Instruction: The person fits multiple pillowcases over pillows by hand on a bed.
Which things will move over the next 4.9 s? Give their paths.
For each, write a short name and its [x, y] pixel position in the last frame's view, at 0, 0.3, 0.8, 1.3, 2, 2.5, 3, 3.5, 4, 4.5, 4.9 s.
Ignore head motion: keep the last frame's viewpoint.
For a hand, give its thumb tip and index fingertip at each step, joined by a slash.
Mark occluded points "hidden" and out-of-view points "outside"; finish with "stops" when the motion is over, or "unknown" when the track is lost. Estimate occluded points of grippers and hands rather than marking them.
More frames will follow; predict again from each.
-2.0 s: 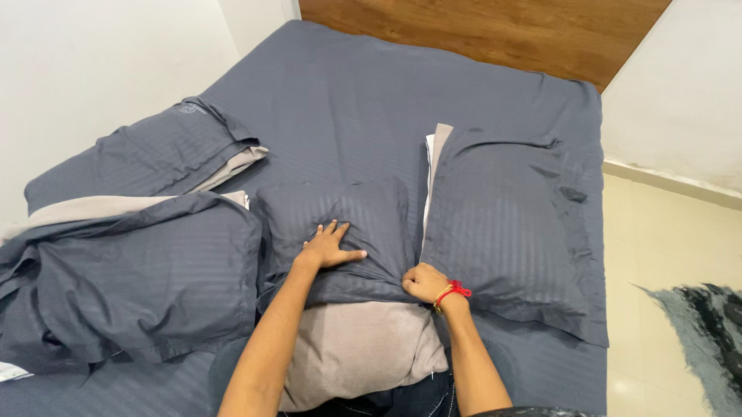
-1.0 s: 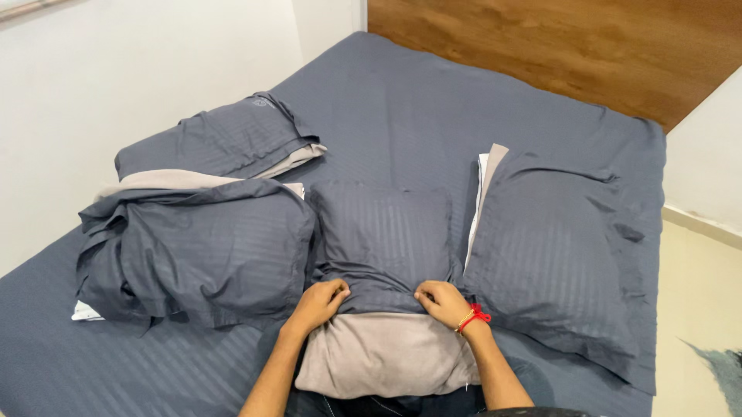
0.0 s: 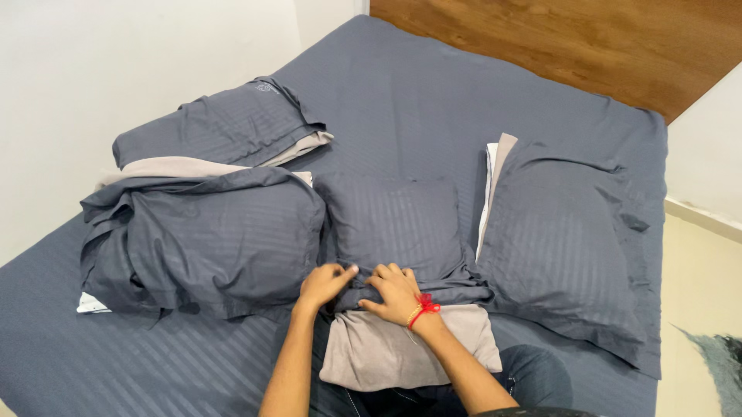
grey striped pillowcase: [397, 240] [396, 238] [399, 244] [404, 252] [406, 254] [409, 248] [410, 253] [401, 252] [407, 185] [412, 191] [417, 199]
beige pillow: [400, 347] [404, 346] [405, 351] [402, 359] [410, 364] [429, 356] [425, 365] [407, 359] [408, 290] [399, 281] [405, 280]
left hand: [352, 268]/[344, 277] [357, 244]/[343, 244] [357, 240]/[344, 232] [359, 256]/[352, 235] [398, 259]/[406, 242] [457, 248]/[452, 250] [442, 301]/[436, 290] [375, 259]/[338, 244] [367, 200]/[345, 179] [371, 289]/[374, 233] [376, 266]/[370, 245]
right hand: [363, 305]/[369, 286] [348, 315]/[362, 300] [386, 318]/[391, 287] [437, 328]/[450, 310] [473, 335]/[470, 313] [486, 320]/[484, 305] [471, 298]/[481, 289] [452, 273]/[472, 260] [461, 229]/[482, 206] [420, 272]/[426, 263] [422, 275]/[414, 261]

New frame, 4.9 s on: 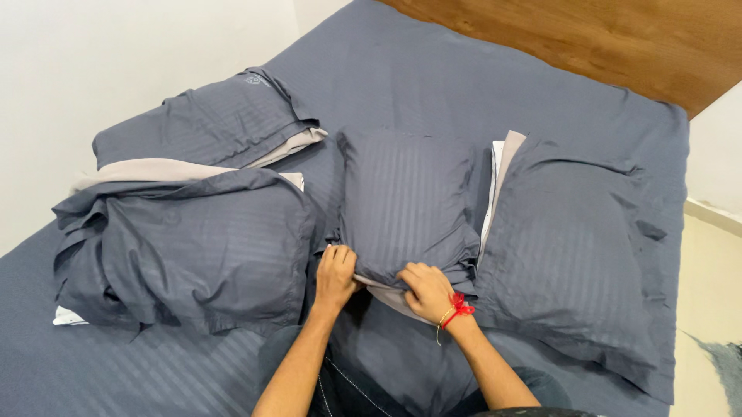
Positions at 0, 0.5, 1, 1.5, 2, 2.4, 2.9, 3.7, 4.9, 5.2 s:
grey striped pillowcase: [406, 211] [405, 206] [405, 207] [406, 221] [398, 238] [402, 239] [388, 231] [399, 245] [398, 247] [398, 251]
beige pillow: [392, 299] [391, 297] [370, 285] [342, 290] [337, 304] [343, 302] hidden hidden hidden hidden
left hand: [361, 281]/[355, 260] [392, 311]/[424, 277] [417, 261]/[421, 250] [405, 306]/[417, 277] [335, 281]/[339, 269] [334, 271]/[337, 252] [283, 302]/[289, 290] [356, 282]/[355, 281] [368, 288]/[367, 286] [365, 291]/[364, 290]
right hand: [409, 294]/[401, 279] [457, 279]/[453, 265] [462, 287]/[462, 272] [429, 311]/[428, 295] [394, 316]/[398, 294] [363, 238]/[376, 200] [350, 231]/[369, 193] [406, 282]/[411, 273] [433, 301]/[438, 300] [421, 301]/[423, 289]

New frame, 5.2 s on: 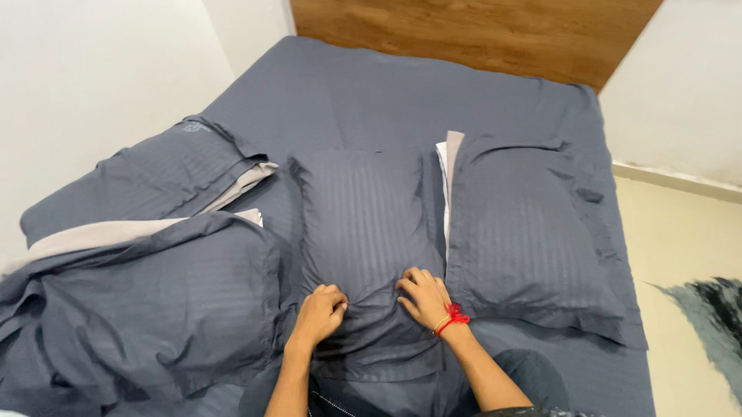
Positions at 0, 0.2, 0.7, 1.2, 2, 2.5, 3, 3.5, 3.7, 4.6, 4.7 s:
grey striped pillowcase: [368, 257] [366, 254] [365, 252] [367, 255] [365, 257] [350, 223] [362, 204] [371, 222] stops
left hand: [343, 304]/[343, 303] [341, 306]/[340, 305] [301, 295]/[295, 298] [300, 306]/[296, 311] [424, 293]/[392, 248] [340, 237]/[341, 216] [300, 277]/[289, 261] [334, 283]/[332, 267] [332, 280]/[333, 275] [344, 298]/[348, 295] [343, 297]/[346, 293]
right hand: [399, 299]/[399, 288] [397, 295]/[398, 294] [402, 300]/[405, 292] [433, 284]/[439, 285] [427, 275]/[419, 270] [400, 264]/[390, 266] [409, 249]/[426, 220] [395, 282]/[399, 280] [398, 271]/[401, 260] [403, 284]/[407, 288] [403, 291]/[406, 292]

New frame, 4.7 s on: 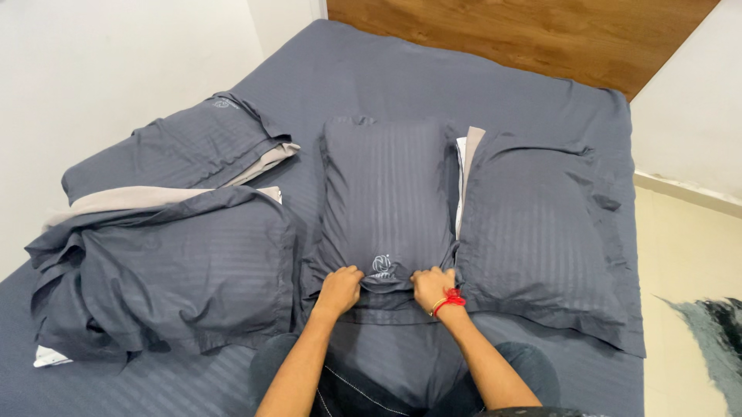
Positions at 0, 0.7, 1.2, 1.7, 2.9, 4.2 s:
grey striped pillowcase: [385, 214] [388, 216] [372, 208] stops
left hand: [356, 283]/[359, 279] [345, 233]/[310, 222] [336, 222]/[312, 210] [340, 266]/[307, 252] [346, 286]/[347, 261] [368, 304]/[361, 278]
right hand: [414, 284]/[416, 286] [421, 231]/[446, 229] [416, 228]/[432, 212] [438, 282]/[448, 242] [406, 279]/[404, 260] [401, 300]/[400, 283]

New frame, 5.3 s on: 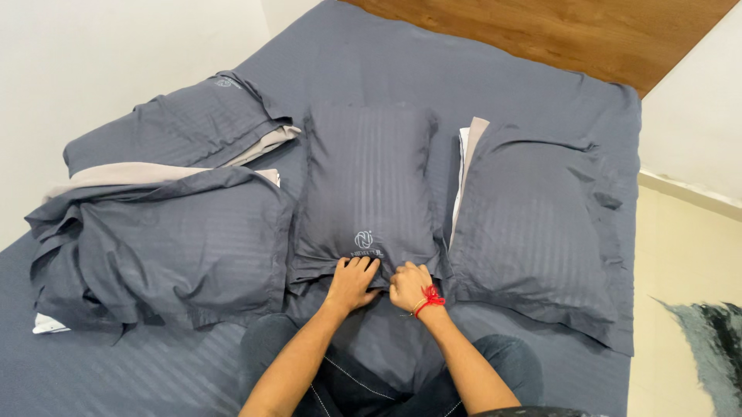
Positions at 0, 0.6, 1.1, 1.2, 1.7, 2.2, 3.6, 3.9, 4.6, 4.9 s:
left hand: [378, 292]/[379, 260] [360, 279]/[362, 272] [325, 272]/[325, 271] [314, 270]/[316, 271] [273, 276]/[283, 268] [307, 264]/[303, 256] [278, 227]/[270, 227] [287, 252]/[282, 253] [277, 259]/[276, 253] [270, 228]/[265, 226]
right hand: [393, 287]/[396, 287] [376, 297]/[378, 274] [406, 274]/[398, 266] [408, 274]/[400, 268] [417, 284]/[414, 274] [400, 320]/[405, 285] [459, 216]/[460, 206] [457, 218]/[456, 210] [445, 245]/[451, 240] [445, 228]/[449, 225]

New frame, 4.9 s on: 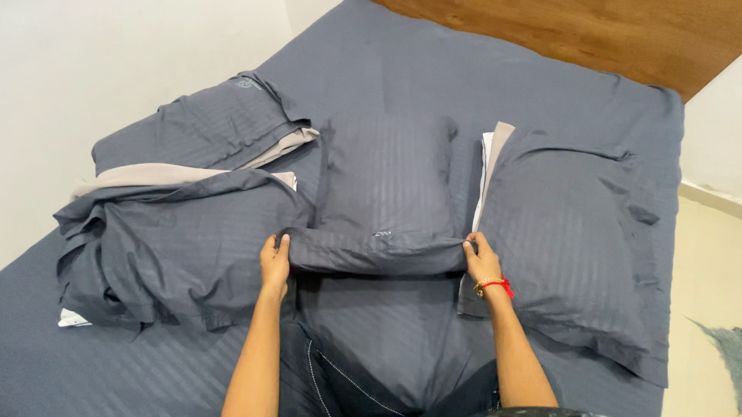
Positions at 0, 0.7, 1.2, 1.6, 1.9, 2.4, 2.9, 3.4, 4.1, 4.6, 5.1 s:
grey striped pillowcase: [383, 197] [386, 198] [383, 197] [378, 190] [387, 191] [389, 191] [376, 196] [372, 224] [341, 241] [371, 108] [393, 53]
left hand: [285, 236]/[281, 234] [330, 228]/[316, 212] [377, 254]/[358, 207] [380, 253]/[350, 197] [382, 249]/[342, 193] [382, 245]/[346, 193] [371, 252]/[353, 249] [325, 257]/[290, 254] [308, 262]/[261, 241] [303, 49]/[252, 36] [412, 163]/[381, 150]
right hand: [465, 245]/[469, 242] [471, 239]/[468, 235] [367, 257]/[366, 225] [379, 190]/[388, 162] [356, 168]/[364, 143] [409, 139]/[435, 128] [414, 241]/[447, 221] [376, 268]/[394, 268] [438, 216]/[450, 220] [461, 114]/[465, 118] [544, 207]/[575, 193]

